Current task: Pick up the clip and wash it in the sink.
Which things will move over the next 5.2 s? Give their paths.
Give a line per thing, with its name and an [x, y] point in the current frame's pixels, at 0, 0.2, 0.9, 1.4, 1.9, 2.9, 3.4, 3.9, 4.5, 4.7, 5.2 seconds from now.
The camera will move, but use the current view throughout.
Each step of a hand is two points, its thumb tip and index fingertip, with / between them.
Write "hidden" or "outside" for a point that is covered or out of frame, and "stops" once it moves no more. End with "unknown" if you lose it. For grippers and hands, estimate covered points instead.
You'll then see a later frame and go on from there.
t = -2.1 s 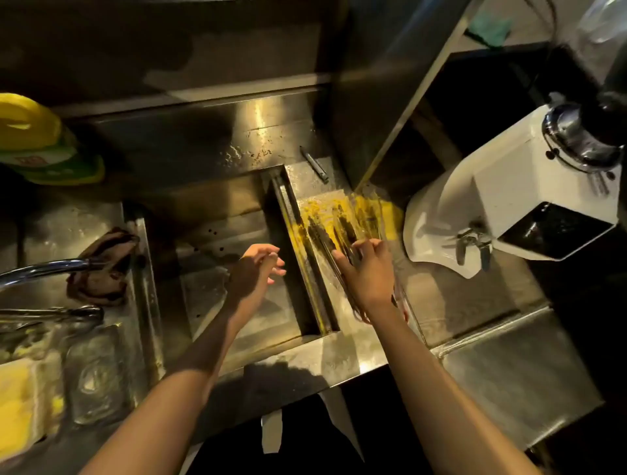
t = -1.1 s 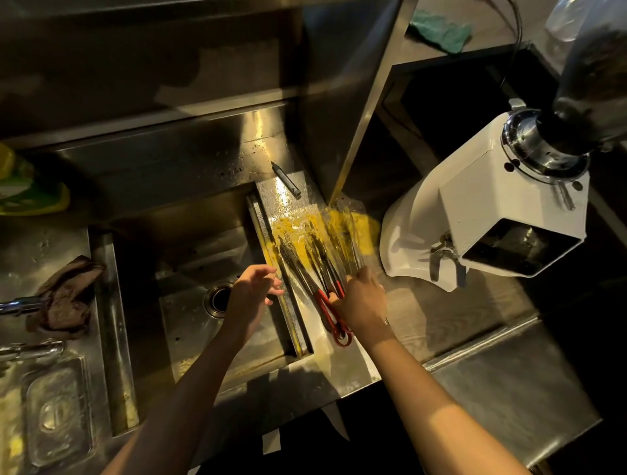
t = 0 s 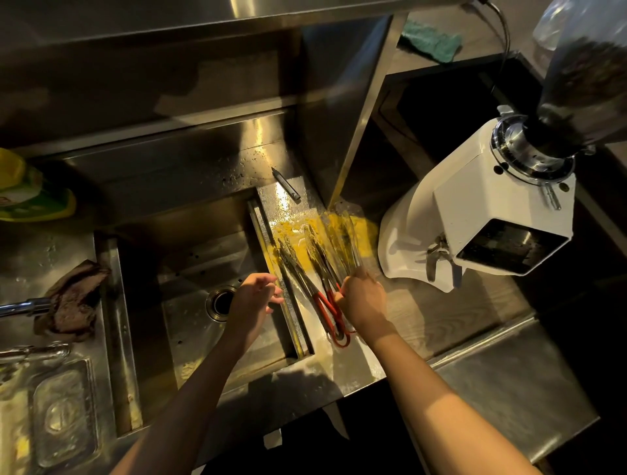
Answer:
perforated steel tongs: [353, 262] [351, 261] [304, 238] [149, 275] [84, 298] [135, 279] [175, 293] [181, 301] [193, 295] [193, 297] [173, 309]
brown cloth: [73, 301] [73, 301] [73, 301] [73, 301] [73, 301] [73, 301] [73, 301] [93, 310] [88, 313] [101, 333] [86, 339]
curved chrome faucet: [18, 309] [18, 309] [18, 309] [18, 309] [31, 309] [16, 317] outside stops
left hand: [276, 284]/[278, 279] [274, 281]/[276, 278] [249, 271]/[252, 272] [108, 321]/[113, 317] [4, 373]/[10, 375] outside [81, 352]/[75, 342] [98, 328]/[55, 316] [82, 318]/[72, 316] [64, 336]/[67, 329] [72, 346]/[75, 346]
right hand: [343, 294]/[344, 294] [342, 292]/[346, 293] [305, 262]/[311, 267] [156, 290]/[159, 315] [82, 308]/[95, 335] [133, 284]/[138, 307] [176, 308]/[182, 317] [184, 312]/[192, 331] [197, 309]/[207, 327] [200, 309]/[208, 327] [185, 319]/[198, 340]

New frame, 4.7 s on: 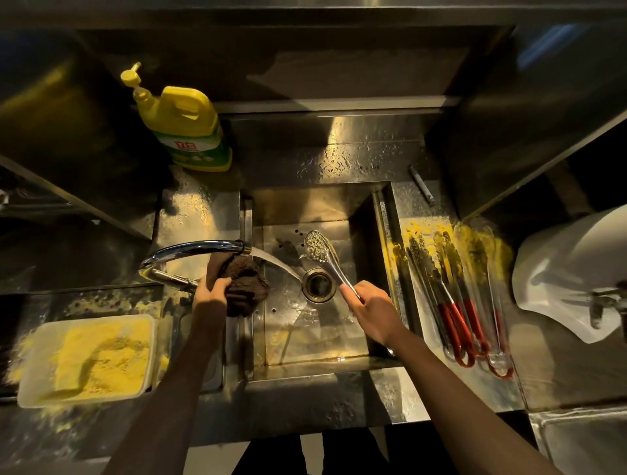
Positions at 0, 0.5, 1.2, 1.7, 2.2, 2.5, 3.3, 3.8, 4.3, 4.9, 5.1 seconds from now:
perforated steel tongs: [339, 275] [319, 281] [301, 287] [301, 286] [303, 282] [314, 285] [288, 281] [289, 279] [289, 277] [329, 264] [310, 267]
brown cloth: [243, 284] [244, 287] [273, 277] [275, 285] [270, 279] [279, 271] [252, 263] [260, 275] [261, 262] [242, 251] [260, 257]
left hand: [226, 278]/[224, 273] [241, 290]/[246, 291] [279, 258]/[282, 265] [283, 263]/[283, 267] [270, 248]/[264, 262] [269, 264]/[269, 263] [243, 262]/[260, 260] [273, 267]/[273, 266] [267, 261]/[269, 260] [245, 249]/[246, 243] [252, 259]/[267, 256]
right hand: [343, 288]/[349, 307] [329, 293]/[337, 317] [301, 299]/[315, 321] [305, 297]/[322, 315] [306, 294]/[326, 311] [322, 295]/[335, 314] [300, 295]/[312, 315] [300, 294]/[316, 321] [298, 286]/[313, 312] [337, 274]/[352, 301] [310, 278]/[322, 296]

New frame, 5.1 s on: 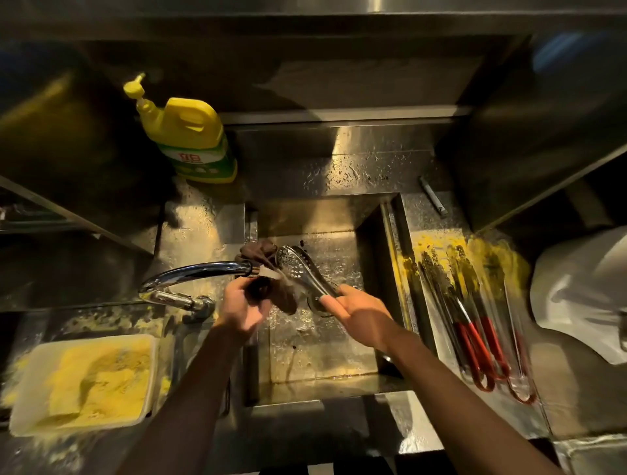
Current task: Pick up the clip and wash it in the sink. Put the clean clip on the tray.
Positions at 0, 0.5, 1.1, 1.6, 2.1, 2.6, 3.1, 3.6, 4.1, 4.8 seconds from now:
perforated steel tongs: [319, 285] [309, 289] [318, 290] [344, 266] [381, 249] [528, 276] outside outside hidden hidden
brown cloth: [266, 274] [286, 286] [271, 289] [302, 289] [332, 274] [445, 277] outside outside hidden hidden
left hand: [259, 277]/[275, 273] [282, 270]/[290, 275] [285, 262]/[277, 271] [319, 282]/[307, 282] [359, 266]/[341, 256] [474, 282]/[470, 283] outside outside unknown
right hand: [321, 298]/[332, 315] [312, 300]/[335, 323] [325, 302]/[348, 321] [348, 288]/[351, 297] [389, 275]/[378, 277] [528, 308]/[506, 331] outside outside unknown

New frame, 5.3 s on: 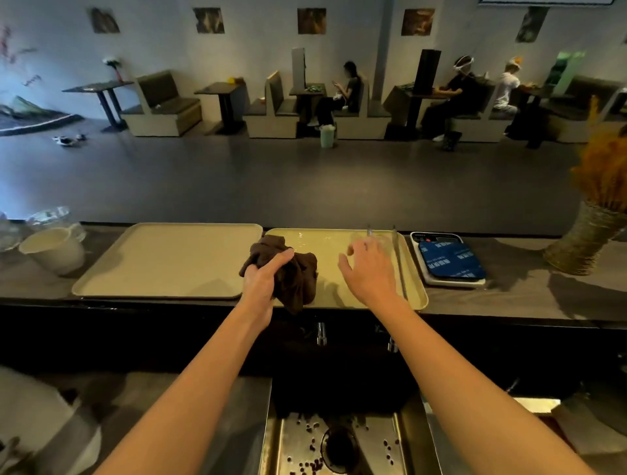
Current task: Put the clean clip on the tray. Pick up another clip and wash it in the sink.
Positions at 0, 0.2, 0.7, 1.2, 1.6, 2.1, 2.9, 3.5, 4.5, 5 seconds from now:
brown cloth: [283, 270] [210, 304] outside outside outside outside outside hidden hidden hidden
left hand: [293, 251]/[284, 250] [216, 280]/[211, 282] outside outside outside outside unknown
right hand: [342, 252]/[349, 254] [259, 279]/[266, 285] outside outside outside outside outside unknown

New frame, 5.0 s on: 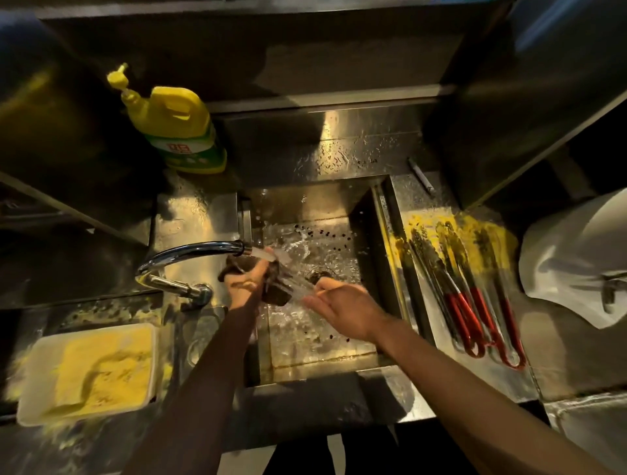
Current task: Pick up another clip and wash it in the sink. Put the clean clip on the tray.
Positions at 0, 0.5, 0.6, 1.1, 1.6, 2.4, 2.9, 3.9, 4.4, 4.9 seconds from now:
clear plastic tongs: [295, 285] [311, 292] [316, 285] [310, 284] [353, 263] [453, 179] outside hidden hidden outside
brown cloth: [259, 277] [259, 265] [259, 264] [267, 277] [259, 281] [386, 216] [562, 187] outside hidden hidden
left hand: [267, 255]/[262, 258] [282, 268]/[266, 264] [277, 262]/[264, 264] [281, 260]/[275, 265] [281, 268]/[278, 271] [416, 209]/[407, 216] [602, 208]/[601, 192] outside unknown
right hand: [304, 297]/[316, 312] [329, 303]/[340, 319] [337, 296]/[345, 303] [317, 297]/[339, 316] [350, 280]/[370, 298] [454, 217]/[447, 226] outside/[609, 226] unknown

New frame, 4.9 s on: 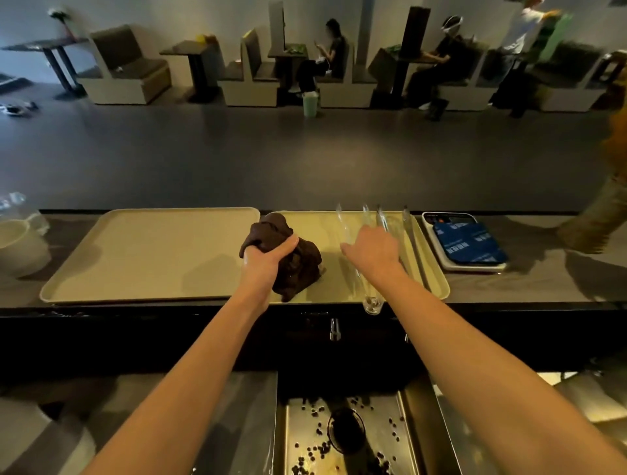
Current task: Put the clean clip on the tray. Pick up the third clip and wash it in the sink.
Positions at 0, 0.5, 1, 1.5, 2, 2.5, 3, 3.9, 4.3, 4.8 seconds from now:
brown cloth: [284, 255] [210, 275] outside hidden outside outside outside hidden hidden hidden
left hand: [297, 237]/[288, 235] [221, 255]/[202, 258] outside unknown
right hand: [345, 237]/[365, 242] [264, 245]/[275, 257] outside outside outside outside outside unknown

